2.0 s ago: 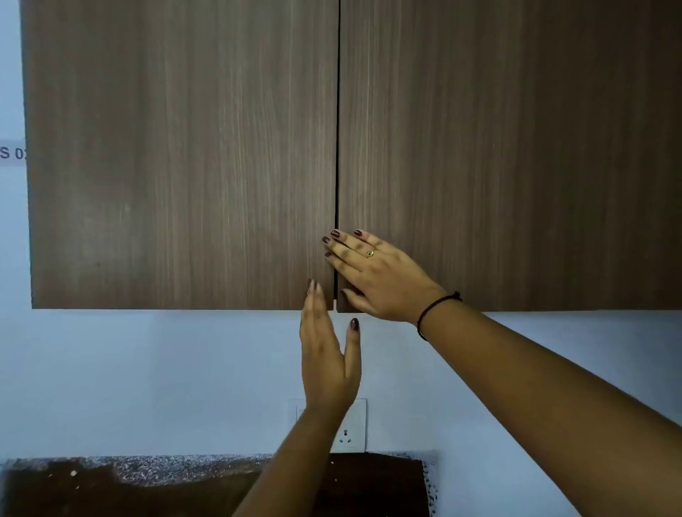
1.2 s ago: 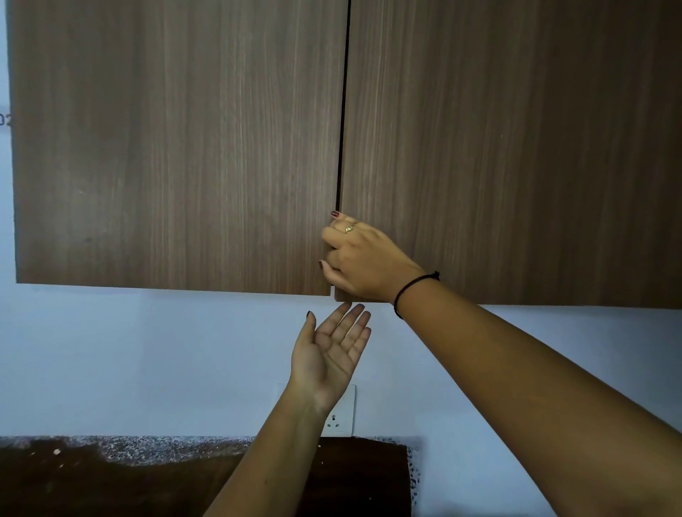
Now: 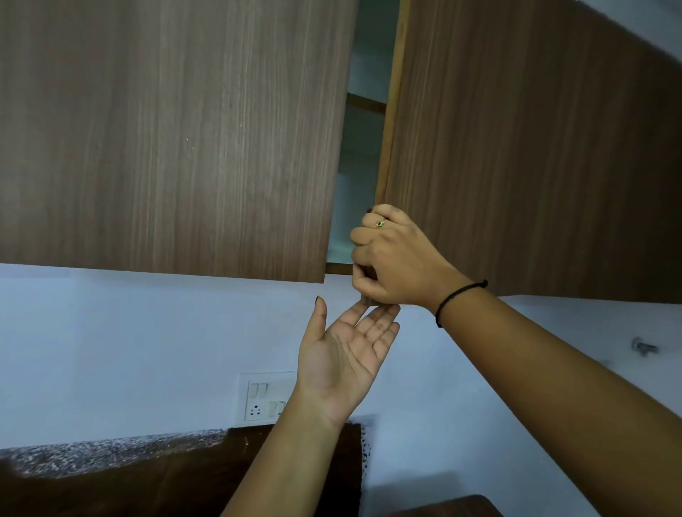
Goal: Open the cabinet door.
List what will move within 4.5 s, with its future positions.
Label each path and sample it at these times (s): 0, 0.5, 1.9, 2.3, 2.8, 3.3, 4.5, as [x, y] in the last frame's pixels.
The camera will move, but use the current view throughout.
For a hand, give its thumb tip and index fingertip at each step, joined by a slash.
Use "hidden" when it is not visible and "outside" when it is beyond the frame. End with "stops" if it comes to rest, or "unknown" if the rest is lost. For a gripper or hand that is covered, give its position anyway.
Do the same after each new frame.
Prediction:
wood-grain cabinet door with white inside: [471, 144] [504, 140] [664, 87] [651, 105] [660, 115] outside outside
left hand: [328, 296]/[377, 302] [353, 298]/[415, 310] [502, 351]/[545, 355] [496, 350]/[552, 361] [504, 344]/[577, 366] [569, 357]/[664, 391] [648, 381]/outside
right hand: [357, 258]/[372, 268] [394, 262]/[408, 272] [542, 296]/[555, 304] [547, 316]/[563, 316] [567, 314]/[602, 323] [665, 349]/[670, 334] outside

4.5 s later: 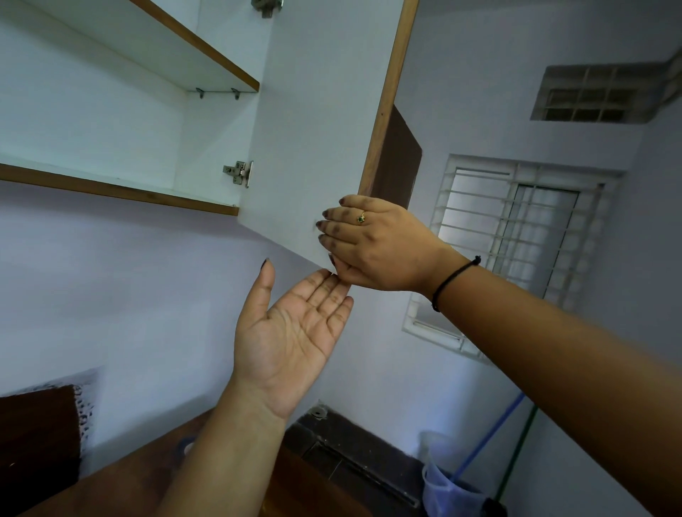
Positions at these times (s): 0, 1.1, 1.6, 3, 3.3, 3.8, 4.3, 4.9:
wood-grain cabinet door with white inside: [320, 112] [349, 107] [358, 115] [366, 114] [364, 124] stops
left hand: [270, 262]/[323, 277] [341, 260]/[379, 282] [365, 257]/[397, 282] [390, 264]/[419, 275] [340, 271]/[364, 283] [196, 265]/[220, 269] outside/[2, 211] outside
right hand: [330, 249]/[326, 231] [388, 262]/[376, 239] [406, 265]/[394, 243] [405, 276]/[393, 254] [380, 286]/[366, 263] [287, 301]/[280, 264] [109, 292]/[130, 234] outside

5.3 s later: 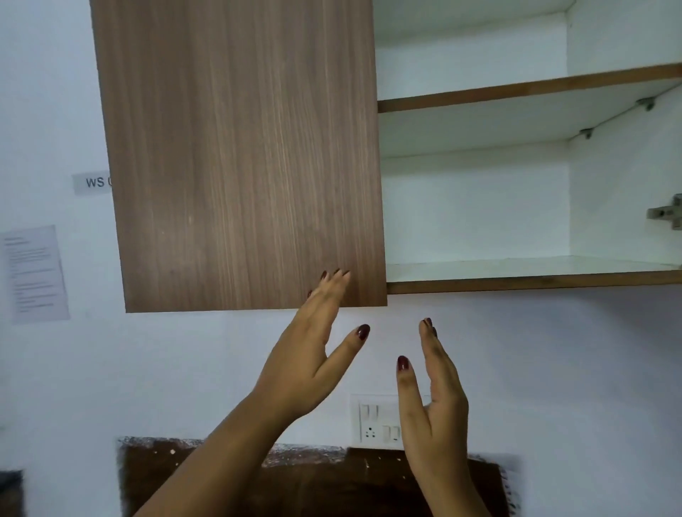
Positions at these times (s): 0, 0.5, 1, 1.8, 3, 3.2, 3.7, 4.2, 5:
wood-grain cabinet door with white inside: [245, 149] [245, 149] [240, 152] [242, 147] [233, 154] [226, 155] [174, 142] [117, 150] outside
left hand: [365, 329]/[354, 271] [402, 297]/[407, 259] [399, 275]/[389, 257] [395, 268]/[378, 270] [371, 289]/[356, 283] [355, 295]/[342, 287] [259, 326]/[269, 312] [109, 361]/[136, 341] outside
right hand: [396, 361]/[420, 317] [371, 343]/[388, 315] [358, 311]/[360, 303] [347, 307]/[354, 295] [316, 337]/[331, 317] [299, 348]/[315, 327] [204, 398]/[230, 371] [103, 398]/[139, 345] outside

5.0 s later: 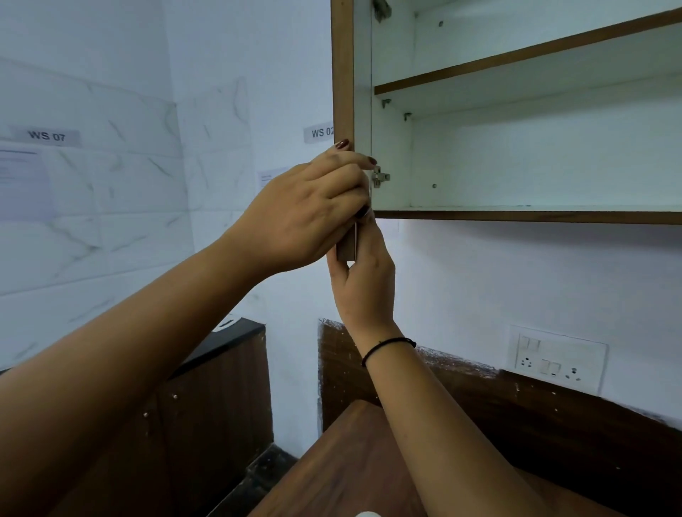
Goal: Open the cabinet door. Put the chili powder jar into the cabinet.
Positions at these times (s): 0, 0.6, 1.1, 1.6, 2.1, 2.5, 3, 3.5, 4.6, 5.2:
wood-grain cabinet door with white inside: [353, 91] [304, 95] [277, 98] [265, 102] [263, 100] [260, 114] [272, 154] [272, 154] hidden hidden
left hand: [360, 194]/[352, 199] [260, 204]/[270, 161] [210, 208]/[210, 160] [190, 213]/[183, 167] [188, 212]/[181, 170] [194, 214]/[182, 173] [268, 270]/[255, 235] [373, 372]/[361, 339] [414, 486]/[390, 456] [358, 503]/[343, 486]
right hand: [332, 236]/[357, 201] [260, 232]/[289, 191] [244, 235]/[248, 194] [222, 230]/[221, 195] [223, 257]/[224, 205] [236, 272]/[235, 226] [299, 305]/[307, 264] [421, 390]/[429, 349] outside/[473, 477] outside/[392, 480]

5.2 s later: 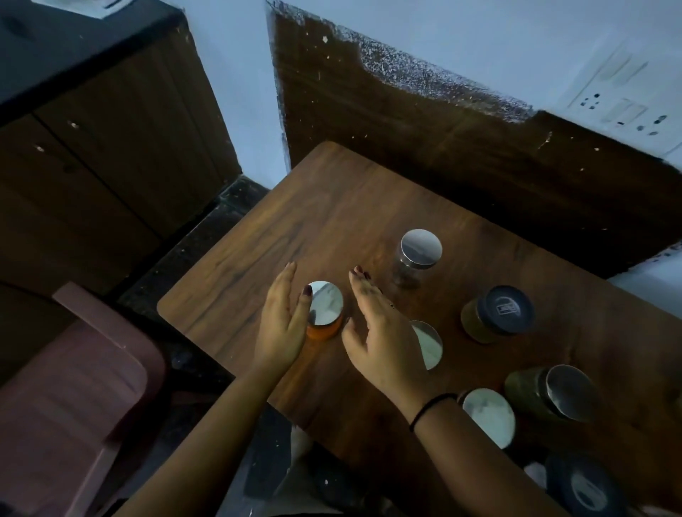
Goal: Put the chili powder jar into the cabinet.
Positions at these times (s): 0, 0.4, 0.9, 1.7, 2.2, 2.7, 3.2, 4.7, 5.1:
red chili powder jar with steel lid: [323, 313] [323, 313] [325, 314] [401, 269] [486, 255] [563, 284] [614, 298] [650, 339] [641, 328]
left hand: [307, 285]/[291, 262] [304, 291]/[294, 268] [309, 291]/[313, 303] [407, 316]/[388, 254] [534, 300]/[490, 248] [672, 352]/[588, 284] outside/[610, 280] unknown
right hand: [345, 317]/[354, 269] [316, 320]/[330, 271] [310, 322]/[332, 277] [411, 269]/[442, 211] [548, 333]/[501, 272] [655, 375]/[599, 284] outside/[650, 305] outside outside/[674, 324]

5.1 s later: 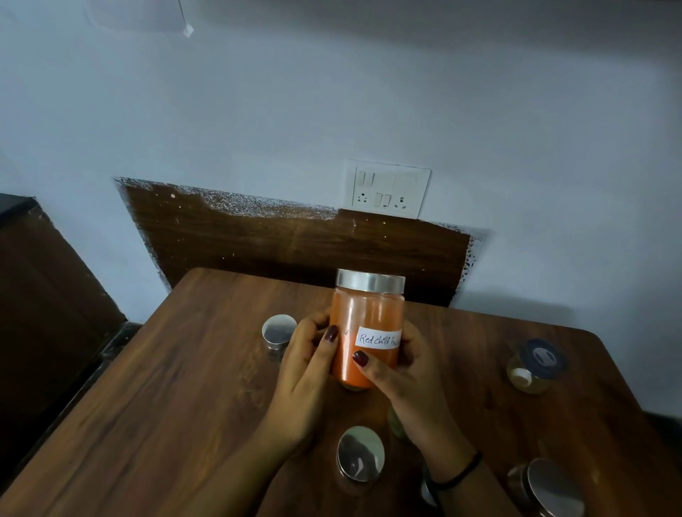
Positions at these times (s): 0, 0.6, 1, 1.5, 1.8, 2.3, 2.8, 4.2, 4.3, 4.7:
red chili powder jar with steel lid: [367, 328] [334, 318] [323, 306] [319, 307] [314, 303] [292, 259] [231, 135] outside outside outside
left hand: [341, 346]/[351, 319] [319, 322]/[327, 316] [286, 303]/[305, 295] [282, 302]/[292, 288] unknown
right hand: [356, 359]/[369, 319] [327, 349]/[346, 309] [332, 340]/[347, 301] [314, 345]/[334, 310] [306, 342]/[330, 304] [285, 301]/[309, 261] [219, 176]/[253, 129] outside outside outside

